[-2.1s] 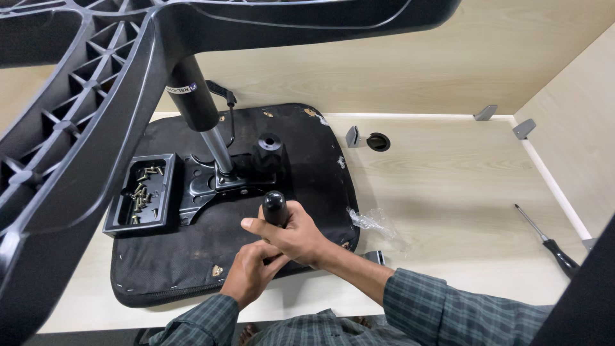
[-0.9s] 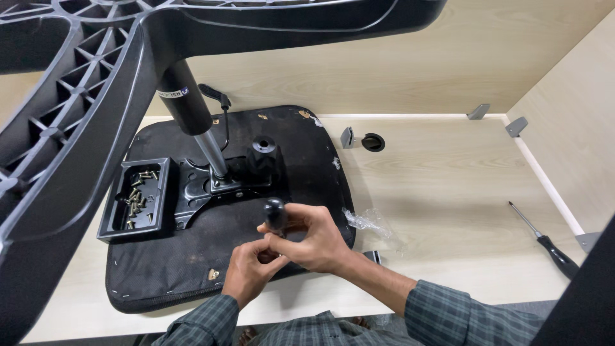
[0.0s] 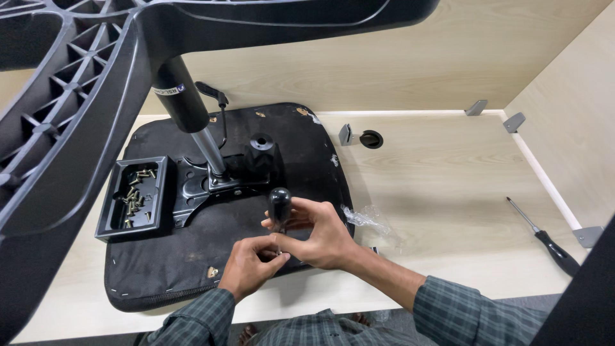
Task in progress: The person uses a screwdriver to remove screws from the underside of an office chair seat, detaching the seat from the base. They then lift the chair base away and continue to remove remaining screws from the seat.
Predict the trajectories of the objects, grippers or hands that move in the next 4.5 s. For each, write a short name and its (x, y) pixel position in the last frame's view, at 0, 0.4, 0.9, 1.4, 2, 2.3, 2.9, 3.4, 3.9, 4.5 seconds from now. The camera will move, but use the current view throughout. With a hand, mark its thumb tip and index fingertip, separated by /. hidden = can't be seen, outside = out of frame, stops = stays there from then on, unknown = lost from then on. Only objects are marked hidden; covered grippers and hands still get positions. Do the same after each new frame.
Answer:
black-handled screwdriver: (280, 218) (268, 227) (269, 229) (300, 212) (305, 233) (306, 233) (305, 236) (301, 234) (302, 236) (288, 235)
small brass screw: (280, 253) (281, 251) (282, 250) (283, 248) (279, 252) (280, 255) (275, 252) (277, 254) (279, 255) (257, 247)
left hand: (287, 256)/(281, 257) (284, 251)/(278, 252) (281, 252)/(277, 253) (285, 255)/(288, 239) (281, 255)/(277, 253) (282, 255)/(274, 254) (281, 254)/(275, 247) (281, 253)/(273, 255) (279, 258)/(273, 258) (264, 248)/(256, 247)
right hand: (272, 240)/(270, 219) (266, 243)/(266, 226) (265, 242)/(263, 225) (287, 219)/(292, 217) (277, 250)/(296, 235) (280, 251)/(297, 234) (275, 250)/(296, 241) (277, 253)/(295, 243) (279, 252)/(297, 244) (260, 245)/(276, 238)

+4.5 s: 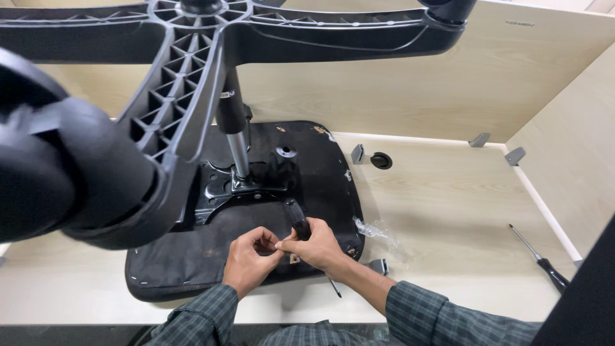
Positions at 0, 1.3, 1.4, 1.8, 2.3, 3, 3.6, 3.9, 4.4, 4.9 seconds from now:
black-handled screwdriver: (307, 238) (215, 212) (216, 213) (210, 227) (156, 198) (220, 168) (235, 248) (237, 247) (229, 252) (224, 246)
black five-arm chair base with casters: (199, 12) (199, 12) (199, 12) (199, 12) (181, 12) (204, 16) (221, 21) stops
small brass screw: (229, 269) (229, 269) (229, 269) (229, 269) (229, 269) (229, 269) (240, 277) stops
left hand: (283, 249)/(276, 247) (187, 222)/(193, 214) (208, 257)/(210, 240) (223, 275)/(222, 265) (216, 277)/(220, 266) (235, 282)/(239, 269) (235, 283)/(238, 267) (239, 282)/(236, 273) stops
right hand: (281, 246)/(296, 240) (188, 197)/(198, 208) (189, 201)/(207, 215) (185, 216)/(200, 236) (136, 203)/(143, 179) (196, 167)/(202, 169) (209, 238)/(225, 262) (211, 237)/(225, 261) (198, 242)/(217, 265) (208, 224)/(218, 239)

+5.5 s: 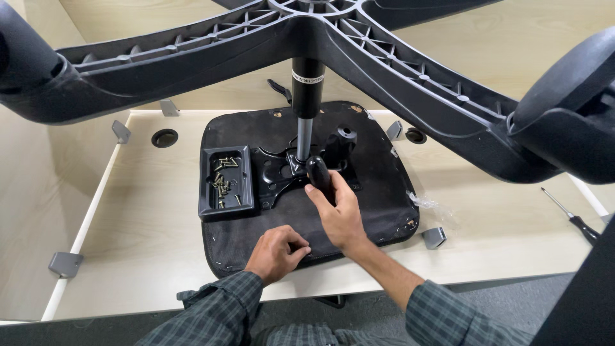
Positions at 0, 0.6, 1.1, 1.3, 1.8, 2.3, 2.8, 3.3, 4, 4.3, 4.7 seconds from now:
black-handled screwdriver: (324, 188) (325, 235) (323, 234) (323, 234) (324, 236) (324, 234) (322, 234) (320, 208) (315, 206) (311, 207) (298, 211)
small brass screw: (307, 248) hidden hidden hidden hidden (304, 244) hidden hidden (297, 236) stops
right hand: (309, 189)/(312, 186) (306, 237)/(313, 235) (308, 237)/(312, 234) (308, 241)/(311, 234) (308, 242)/(311, 235) (308, 240)/(313, 237) (305, 237)/(310, 236) (298, 194)/(314, 208) (333, 179)/(314, 216) (307, 194)/(303, 221) (286, 225)/(296, 204)

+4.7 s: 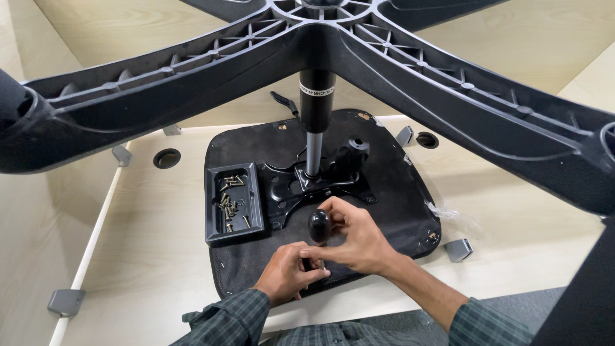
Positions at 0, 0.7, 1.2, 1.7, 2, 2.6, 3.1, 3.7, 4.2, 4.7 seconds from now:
black-handled screwdriver: (320, 234) (325, 231) (318, 232) (333, 204) (332, 245) (336, 246) (338, 242) (342, 248) stops
right hand: (308, 250)/(316, 226) (309, 246)/(304, 221) (309, 249)/(307, 230) (327, 214)/(323, 200) (315, 260)/(312, 250) (322, 263)/(324, 250) (320, 257)/(330, 245) (328, 261)/(335, 254) stops

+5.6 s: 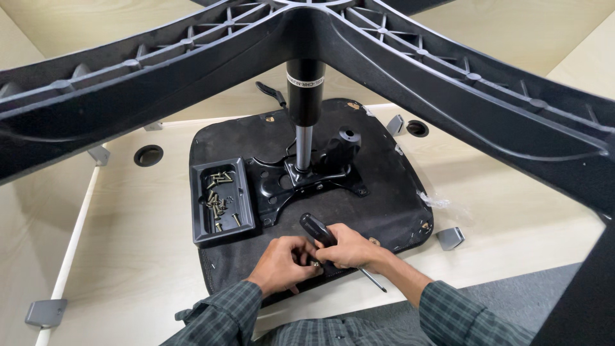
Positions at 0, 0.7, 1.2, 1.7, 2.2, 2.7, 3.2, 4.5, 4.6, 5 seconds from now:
black-handled screwdriver: (333, 244) (334, 244) (333, 244) (333, 243) (335, 214) (328, 213) (325, 217) (304, 222) (308, 217) (305, 225)
right hand: (319, 259)/(325, 250) (318, 258)/(325, 252) (318, 257)/(325, 251) (318, 256)/(326, 250) (307, 213)/(328, 218) (303, 207)/(320, 223) (299, 215)/(316, 228) (303, 242)/(294, 222) (302, 241)/(295, 220) (299, 244)/(298, 229)

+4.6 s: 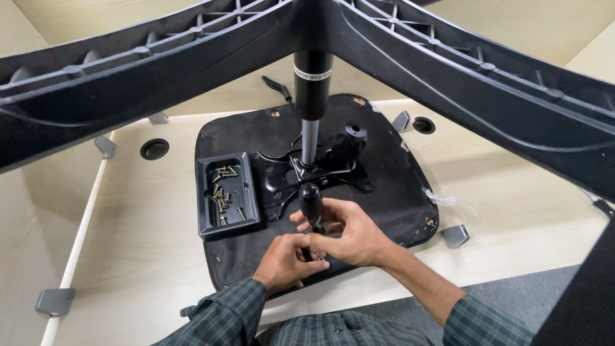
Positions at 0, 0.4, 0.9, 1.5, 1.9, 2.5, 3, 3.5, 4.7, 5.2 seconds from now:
black-handled screwdriver: (312, 215) (309, 223) (312, 220) (336, 189) (337, 235) stops
left hand: (326, 265)/(319, 260) (326, 264)/(317, 259) (325, 264)/(316, 259) (319, 266)/(320, 258) (322, 262)/(317, 258) (319, 259)/(313, 253) (321, 252)/(314, 260) (321, 260)/(315, 259) (320, 264)/(315, 251) (322, 257)/(307, 259)
right hand: (307, 239)/(299, 218) (303, 242)/(302, 227) (305, 239)/(309, 226) (329, 194)/(320, 176) (313, 246)/(330, 242) (325, 251)/(329, 241) (322, 269)/(332, 243) (332, 263)/(331, 244) (323, 254)/(327, 244) (324, 254)/(329, 244)

